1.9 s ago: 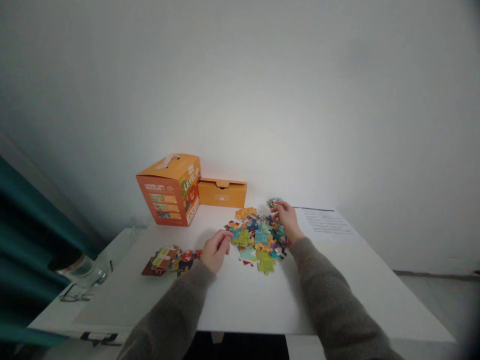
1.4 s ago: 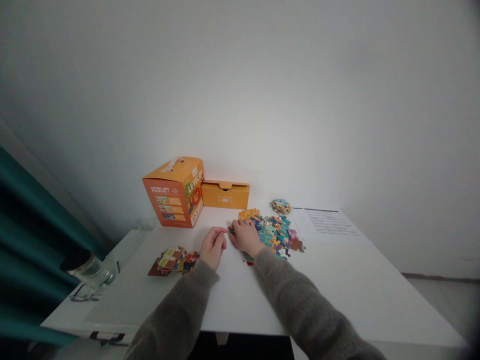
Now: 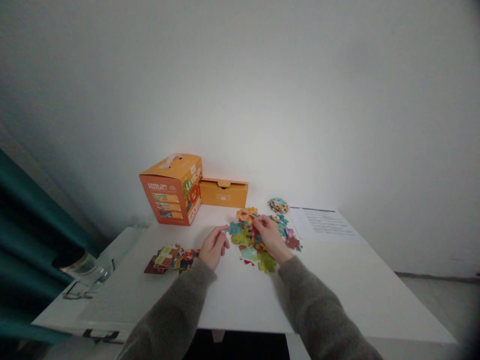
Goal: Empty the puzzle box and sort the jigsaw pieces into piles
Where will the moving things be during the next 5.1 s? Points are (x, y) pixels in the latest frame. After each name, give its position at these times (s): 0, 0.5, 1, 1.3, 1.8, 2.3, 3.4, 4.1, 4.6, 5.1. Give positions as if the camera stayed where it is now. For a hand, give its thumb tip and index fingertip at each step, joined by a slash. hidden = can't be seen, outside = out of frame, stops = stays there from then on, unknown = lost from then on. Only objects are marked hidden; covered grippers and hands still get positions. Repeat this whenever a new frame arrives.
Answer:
orange patterned jigsaw piece: (248, 219) (280, 204) (273, 204) (278, 205) stops
teal-backed pale jigsaw piece: (235, 228) (235, 228) (235, 228) (235, 228) (233, 228) (233, 235) (192, 252) (188, 257) (191, 253) (208, 247)
left hand: (227, 232)/(229, 229) (232, 240)/(234, 235) (229, 237)/(229, 233) (227, 235)/(227, 233) (227, 234)/(227, 235) (229, 237)/(227, 234) (228, 287)/(227, 293) (227, 282)/(227, 291) (186, 270)/(196, 267) (204, 252)/(200, 242)
right hand: (253, 221)/(255, 225) (283, 200)/(287, 202) (274, 204)/(272, 201) (236, 233)/(233, 225) (237, 226)/(237, 231) (238, 232)/(234, 232) (200, 248)/(195, 249) (238, 232)/(232, 231) (190, 268)/(191, 257) (214, 241)/(210, 244)

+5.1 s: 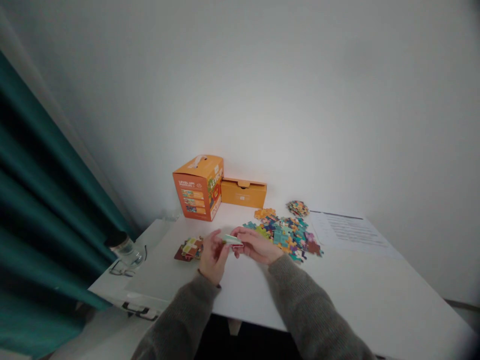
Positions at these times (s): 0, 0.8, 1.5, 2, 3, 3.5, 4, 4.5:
teal-backed pale jigsaw piece: (232, 240) (223, 239) (215, 248) (209, 254) (209, 254) hidden hidden hidden
blue and cream jigsaw piece: hidden hidden hidden (262, 238) (266, 242) (257, 236) (214, 253) (214, 255)
left hand: (226, 245)/(222, 236) (200, 247)/(199, 239) (220, 249)/(221, 247) (249, 247)/(254, 248) (250, 239)/(245, 243) (223, 233)/(227, 239) (184, 223)/(190, 227) (212, 248)/(217, 250)
right hand: (236, 235)/(232, 238) (231, 235)/(227, 233) (264, 243)/(256, 234) (261, 245)/(258, 240) (260, 236)/(262, 241) (261, 231)/(262, 242) (222, 242)/(222, 250) (252, 239)/(243, 231)

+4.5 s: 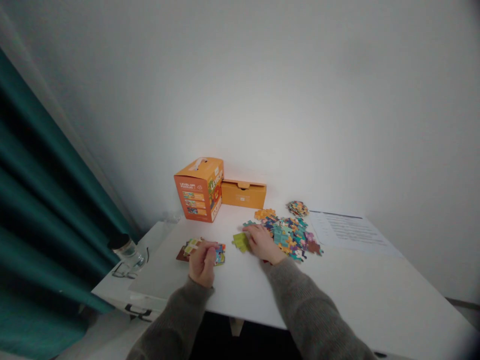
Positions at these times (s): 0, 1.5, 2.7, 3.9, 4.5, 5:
green-backed cream jigsaw piece: (241, 242) (247, 243) (242, 243) (220, 246) (217, 247) (215, 252)
left hand: (213, 248)/(218, 250) (240, 257)/(248, 248) (217, 260)/(222, 255) (199, 227)/(202, 226) (217, 257)/(224, 256) (228, 264)/(235, 264)
right hand: (252, 239)/(243, 232) (251, 239)/(252, 247) (245, 245)/(244, 238) (229, 238)/(233, 250) (224, 243)/(226, 251) (273, 245)/(264, 235)

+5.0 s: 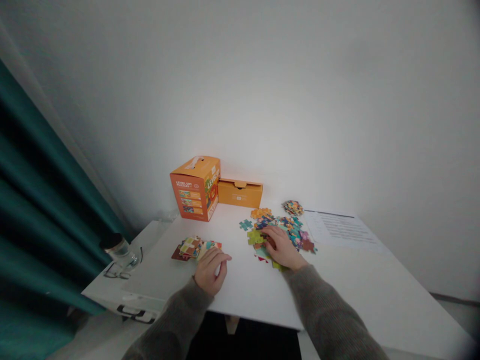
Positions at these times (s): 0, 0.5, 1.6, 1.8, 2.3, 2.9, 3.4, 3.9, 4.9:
orange and yellow jigsaw piece: (256, 239) (258, 238) (265, 234) (259, 239) (257, 237) (257, 235) (265, 222) (295, 206) (295, 206)
left hand: (224, 262)/(231, 262) (255, 252)/(261, 251) (256, 248)/(253, 234) (251, 241)/(248, 237) (245, 237)/(246, 234) (247, 238)/(245, 233) (246, 239)/(244, 231) (252, 243)/(252, 241) (246, 243)/(247, 242)
right hand: (268, 243)/(260, 233) (261, 238)/(258, 237) (273, 230)/(271, 240) (263, 237)/(263, 246) (262, 240)/(265, 251) (262, 239)/(263, 250) (272, 229)/(271, 236) (299, 207)/(297, 212) (257, 213)/(260, 217)

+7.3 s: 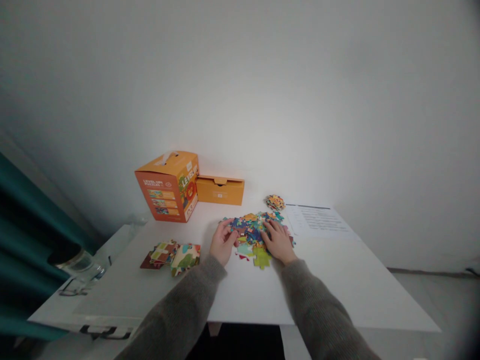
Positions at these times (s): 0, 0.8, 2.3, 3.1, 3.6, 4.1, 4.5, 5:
orange-backed dark blue jigsaw piece: (237, 224) (241, 227) (275, 203) stops
blue and purple jigsaw piece: hidden hidden (244, 237) (241, 236) (248, 229) (244, 235) (243, 231) (231, 239)
left hand: (238, 231)/(233, 221) (242, 233)/(237, 223) (243, 239)/(245, 236) (232, 231)/(233, 230) (244, 237)/(242, 227) (239, 231)/(241, 227) (239, 229)/(236, 237) (226, 241)/(229, 229)
right hand: (264, 231)/(264, 223) (252, 230)/(251, 238) (282, 201)/(282, 202) (241, 245)/(242, 230) (254, 223)/(254, 230) (252, 227)/(254, 235) (251, 228)/(253, 234) (250, 231)/(249, 235)

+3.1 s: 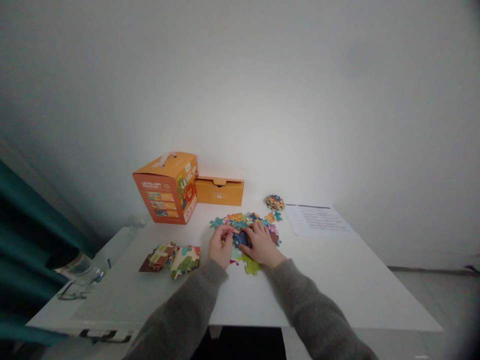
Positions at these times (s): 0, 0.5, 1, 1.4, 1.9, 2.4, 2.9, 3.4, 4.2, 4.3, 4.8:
blue and purple jigsaw piece: (241, 238) (248, 230) (245, 237) (243, 233) (231, 242) (188, 256) stops
mint, white and red jigsaw piece: (236, 256) (236, 256) (236, 256) (236, 256) (236, 256) (236, 256) (236, 256) (237, 257) (238, 251) (240, 245) (243, 246)
left hand: (232, 233)/(233, 231) (245, 239)/(242, 229) (239, 233)/(241, 228) (239, 231)/(236, 239) (226, 244)/(228, 231) (183, 254)/(191, 246) (227, 260)/(234, 250) (234, 263)/(234, 251) (234, 259)/(231, 248) (239, 253)/(234, 242) (242, 244)/(239, 237)
right hand: (241, 246)/(242, 232) (254, 225)/(255, 231) (252, 229)/(254, 237) (251, 230)/(253, 236) (250, 233)/(249, 237) (249, 234)/(248, 238) (253, 234)/(249, 233) (256, 233)/(251, 232) (252, 234)/(248, 234) (252, 234)/(247, 234) (247, 236)/(247, 241)

